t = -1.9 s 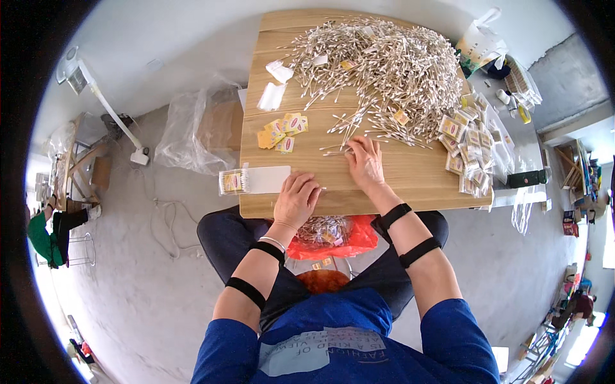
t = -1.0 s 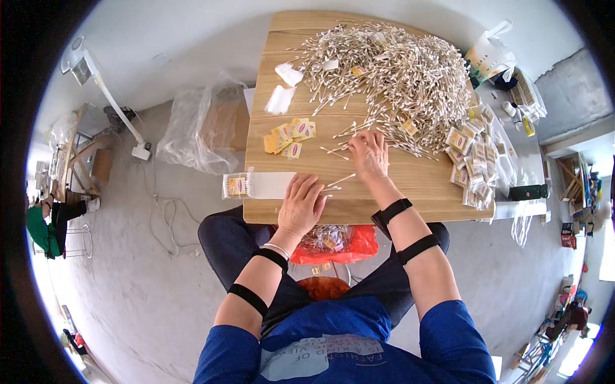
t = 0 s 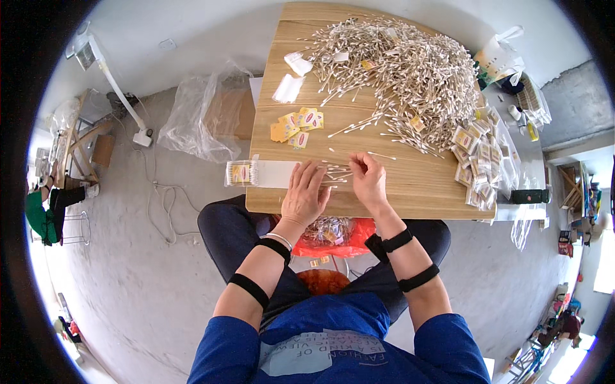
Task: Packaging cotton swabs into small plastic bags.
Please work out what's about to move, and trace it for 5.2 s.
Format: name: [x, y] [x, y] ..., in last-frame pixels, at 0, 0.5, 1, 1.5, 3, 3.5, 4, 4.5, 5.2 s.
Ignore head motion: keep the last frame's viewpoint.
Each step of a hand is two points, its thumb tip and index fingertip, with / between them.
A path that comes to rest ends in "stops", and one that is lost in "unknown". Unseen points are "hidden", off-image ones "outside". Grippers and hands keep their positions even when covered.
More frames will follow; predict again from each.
wooden cotton swab: hidden [338, 185] [340, 204] [350, 212] [355, 216] [366, 212] [343, 224] [331, 212] hidden
left hand: [328, 187]/[324, 168] [334, 178]/[328, 173] [341, 198]/[339, 199] [347, 212]/[350, 208] [350, 208]/[353, 203] [343, 215]/[344, 211] [339, 214]/[352, 217] [332, 220]/[335, 215] [330, 187]/[333, 170]
right hand: [353, 164]/[351, 157] [344, 189]/[344, 183] [342, 212]/[340, 211] [353, 221]/[346, 224] [359, 222]/[346, 223] [370, 217]/[356, 223] [348, 228]/[338, 228] [338, 218]/[334, 221] [371, 173]/[362, 162]

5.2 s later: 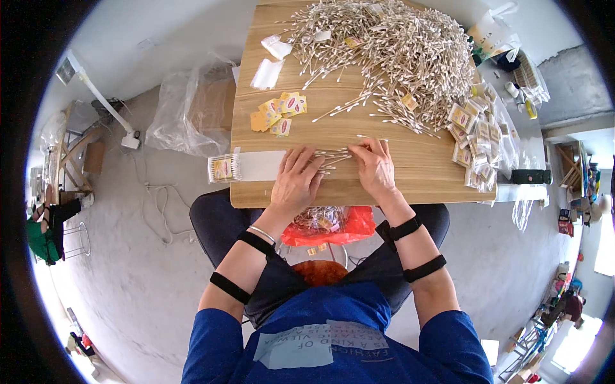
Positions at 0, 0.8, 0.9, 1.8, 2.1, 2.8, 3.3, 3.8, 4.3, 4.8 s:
small bunch of cotton swabs: [331, 158] [329, 155] [330, 155] [322, 157] [320, 169] stops
wooden cotton swab: hidden hidden hidden [332, 167] [337, 163] [357, 212] [358, 214] [350, 208] [347, 214] [362, 210]
left hand: [318, 175]/[321, 158] [317, 176]/[326, 164] [317, 176]/[325, 164] [318, 172]/[317, 160] [325, 173]/[326, 170] [353, 205]/[354, 198] [319, 217]/[323, 212] [353, 213]/[342, 194] [345, 203]/[344, 200] [331, 244]/[330, 241]
right hand: [362, 158]/[352, 146] [350, 195]/[354, 191] [348, 197]/[353, 193] [347, 167]/[346, 157] [340, 172]/[344, 166] [340, 212]/[340, 203] [358, 214]/[350, 218] [348, 208]/[344, 201] [346, 216]/[340, 207] [361, 211]/[351, 206]

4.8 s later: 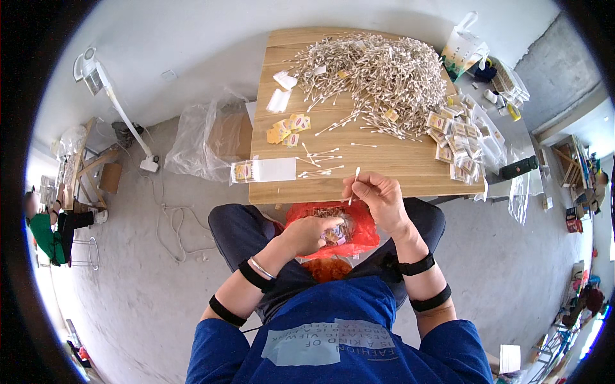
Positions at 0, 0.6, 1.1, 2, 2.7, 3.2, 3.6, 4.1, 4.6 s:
left hand: [334, 232]/[333, 229] [331, 214]/[334, 205] [302, 157]/[309, 150] [321, 182]/[315, 153] [324, 187]/[315, 157] [327, 185]/[323, 160] [325, 186]/[324, 161] [325, 185]/[322, 165] [314, 179]/[309, 154]
right hand: [353, 186]/[345, 184] [344, 190]/[347, 188] [330, 179]/[330, 174] [335, 162]/[333, 154] [347, 170]/[348, 150] [342, 181]/[339, 167] [345, 177]/[346, 162] [341, 177]/[340, 160] [333, 181]/[334, 157]

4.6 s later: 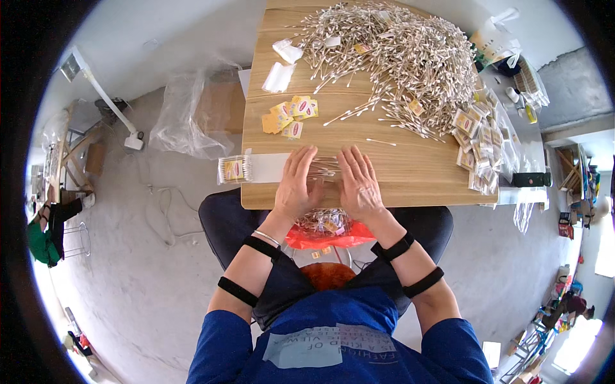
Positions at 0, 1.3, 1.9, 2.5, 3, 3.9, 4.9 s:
small bunch of cotton swabs: [326, 166] [314, 169] [312, 166] [316, 166] [311, 164] [312, 167] [306, 167]
wooden cotton swab: [381, 141] [381, 141] [381, 141] [381, 141] [381, 141] [381, 141] [309, 153]
left hand: [318, 178]/[314, 149] [293, 161]/[290, 144] [291, 159]/[290, 144] [289, 159]/[291, 142] [294, 161]/[299, 144] [284, 163]/[294, 143] [284, 161]/[291, 141]
right hand: [340, 180]/[343, 153] [314, 196]/[326, 158] [309, 193]/[319, 154] [340, 157]/[347, 140] [326, 156]/[327, 137] [348, 150]/[352, 136] [321, 162]/[316, 151]

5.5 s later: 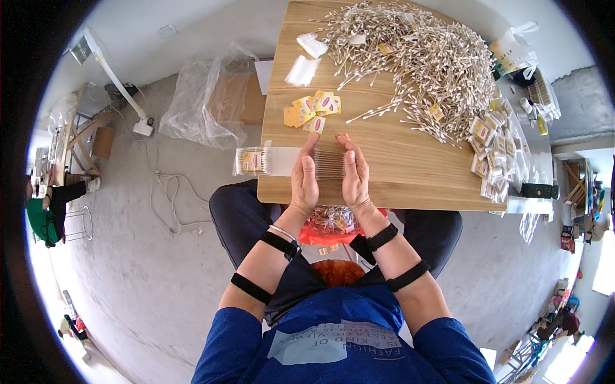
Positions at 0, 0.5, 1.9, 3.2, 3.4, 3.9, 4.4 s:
left hand: [304, 156]/[314, 137] [297, 155]/[314, 138] [313, 162]/[313, 148] [337, 193]/[325, 168] [338, 192]/[325, 168] [338, 187]/[325, 161] [338, 180]/[324, 159]
right hand: [350, 150]/[339, 139] [331, 179]/[342, 141] [322, 183]/[336, 146] [330, 181]/[336, 146] stops

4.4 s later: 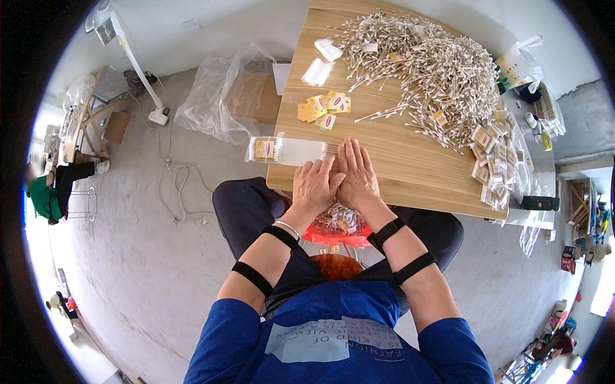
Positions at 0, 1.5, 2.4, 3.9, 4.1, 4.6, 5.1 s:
small bunch of cotton swabs: [332, 153] [332, 157] [330, 162] [338, 161] [339, 162] [337, 161] [347, 161]
wooden cotton swab: hidden hidden [366, 118] [366, 118] [366, 118] [364, 134] [366, 171]
left hand: [343, 175]/[332, 155] [333, 169]/[333, 150] [324, 148]/[321, 144] [335, 167]/[331, 146] [338, 166]/[333, 145] [331, 152]/[330, 146] [363, 170]/[366, 175]
right hand: [336, 173]/[344, 143] [332, 181]/[343, 149] [331, 185]/[342, 151] [355, 194]/[356, 190] [365, 142]/[363, 137] [358, 150]/[351, 141] [367, 194]/[371, 184]

